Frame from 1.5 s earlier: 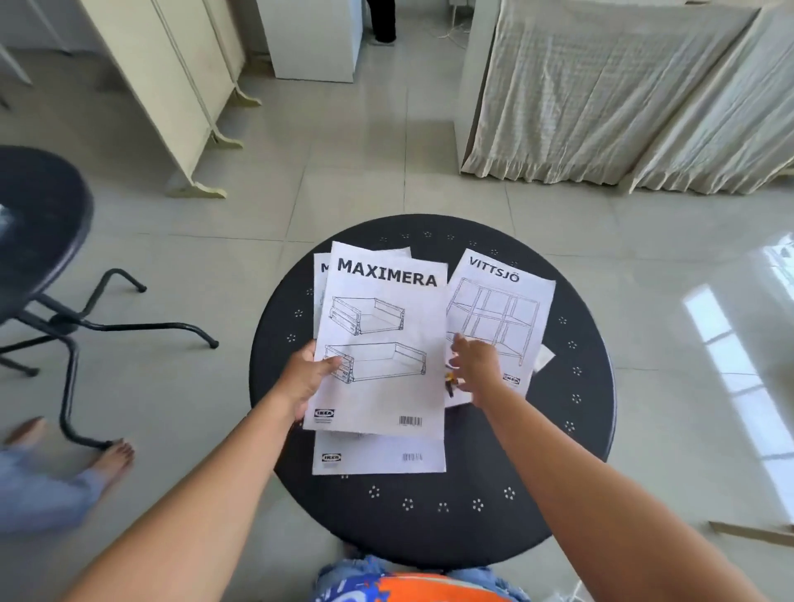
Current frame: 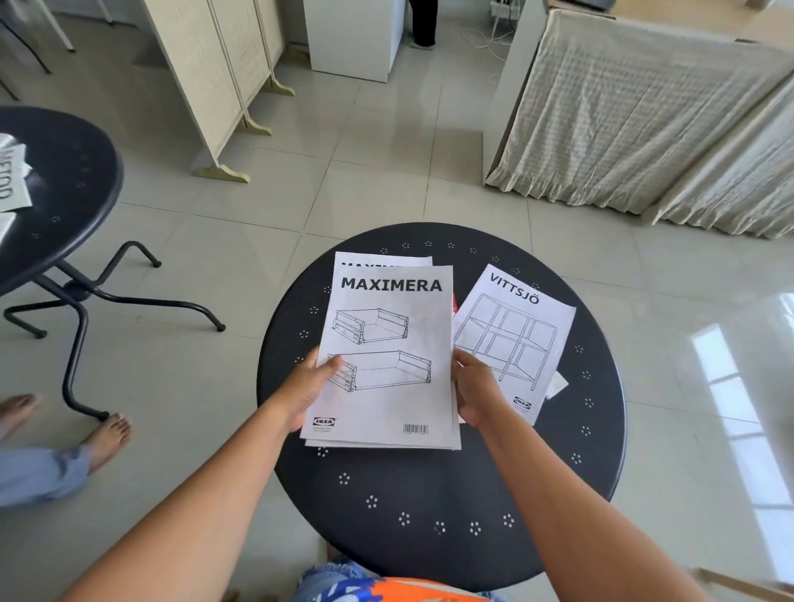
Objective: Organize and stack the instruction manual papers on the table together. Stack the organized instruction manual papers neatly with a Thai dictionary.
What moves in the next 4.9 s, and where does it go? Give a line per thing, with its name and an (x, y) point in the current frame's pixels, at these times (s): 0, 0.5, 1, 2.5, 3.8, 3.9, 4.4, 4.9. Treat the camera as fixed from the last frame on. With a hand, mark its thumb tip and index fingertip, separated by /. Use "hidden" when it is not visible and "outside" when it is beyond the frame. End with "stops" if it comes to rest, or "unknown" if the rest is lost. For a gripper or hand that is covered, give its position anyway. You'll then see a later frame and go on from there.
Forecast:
MAXIMERA instruction manual: (383, 354) (331, 343) (326, 341) (405, 338) (458, 359) (450, 373) (441, 361) (449, 272)
MAXIMERA instruction manual: (382, 262) (404, 316) (402, 313) hidden hidden hidden hidden hidden
left hand: (344, 357)/(345, 345) (295, 365)/(292, 346) (291, 362)/(288, 344) (362, 340)/(368, 328) (413, 345)/(410, 315) (410, 360)/(408, 345) (410, 340)/(417, 335) (410, 261)/(411, 254)
right hand: (446, 368)/(431, 355) (417, 318)/(436, 323) (408, 333)/(428, 328) (504, 376)/(557, 380) (520, 321)/(502, 335) (497, 354)/(495, 350) (494, 348)/(479, 322) (492, 290)/(489, 274)

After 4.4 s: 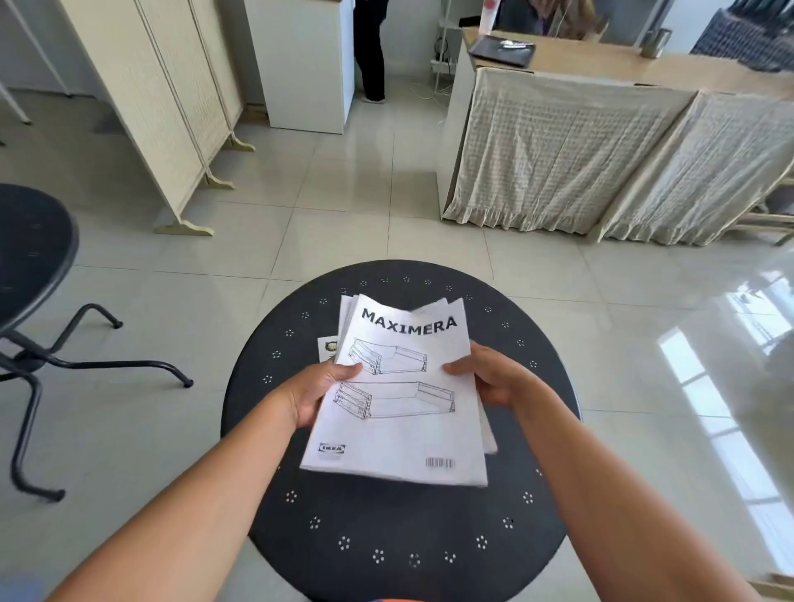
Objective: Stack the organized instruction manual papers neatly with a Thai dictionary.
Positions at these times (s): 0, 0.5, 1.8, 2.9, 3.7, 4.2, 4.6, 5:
MAXIMERA instruction manual: (398, 391) (395, 307) (376, 327) (262, 373) (267, 337) (331, 231) (359, 299) (361, 309)
Thai visual dictionary: (328, 349) (328, 349) (328, 349) (355, 390) (332, 322) (336, 314) (351, 342) (355, 355)
left hand: (365, 374)/(374, 368) (357, 300)/(358, 293) (347, 351)/(349, 346) (236, 398)/(235, 391) (293, 360)/(301, 348) (306, 313)/(321, 314) (319, 365)/(316, 344) (310, 382)/(306, 361)
right hand: (445, 373)/(431, 350) (438, 318)/(433, 304) (410, 355)/(410, 353) (388, 411)/(425, 403) (405, 314)/(405, 311) (394, 333)/(405, 318) (409, 366)/(406, 343) (412, 387)/(404, 365)

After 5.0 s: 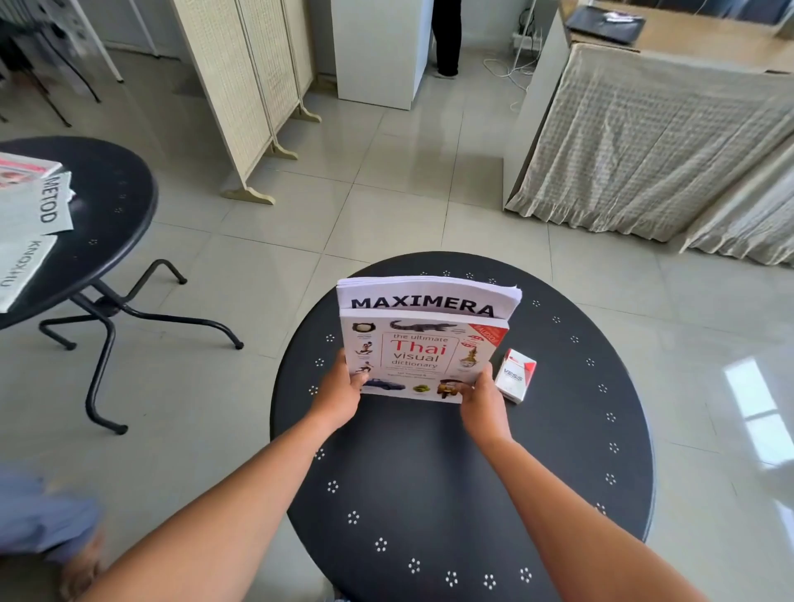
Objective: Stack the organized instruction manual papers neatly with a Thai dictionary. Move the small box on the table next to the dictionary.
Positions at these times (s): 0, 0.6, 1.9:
MAXIMERA instruction manual: (424, 304) (405, 302) (405, 302)
Thai visual dictionary: (419, 357) (403, 369) (402, 371)
left hand: (364, 373)/(362, 351) (361, 383)/(351, 384) (420, 413)/(405, 373)
right hand: (469, 395)/(464, 371) (452, 395)/(451, 394) (500, 376)/(535, 373)

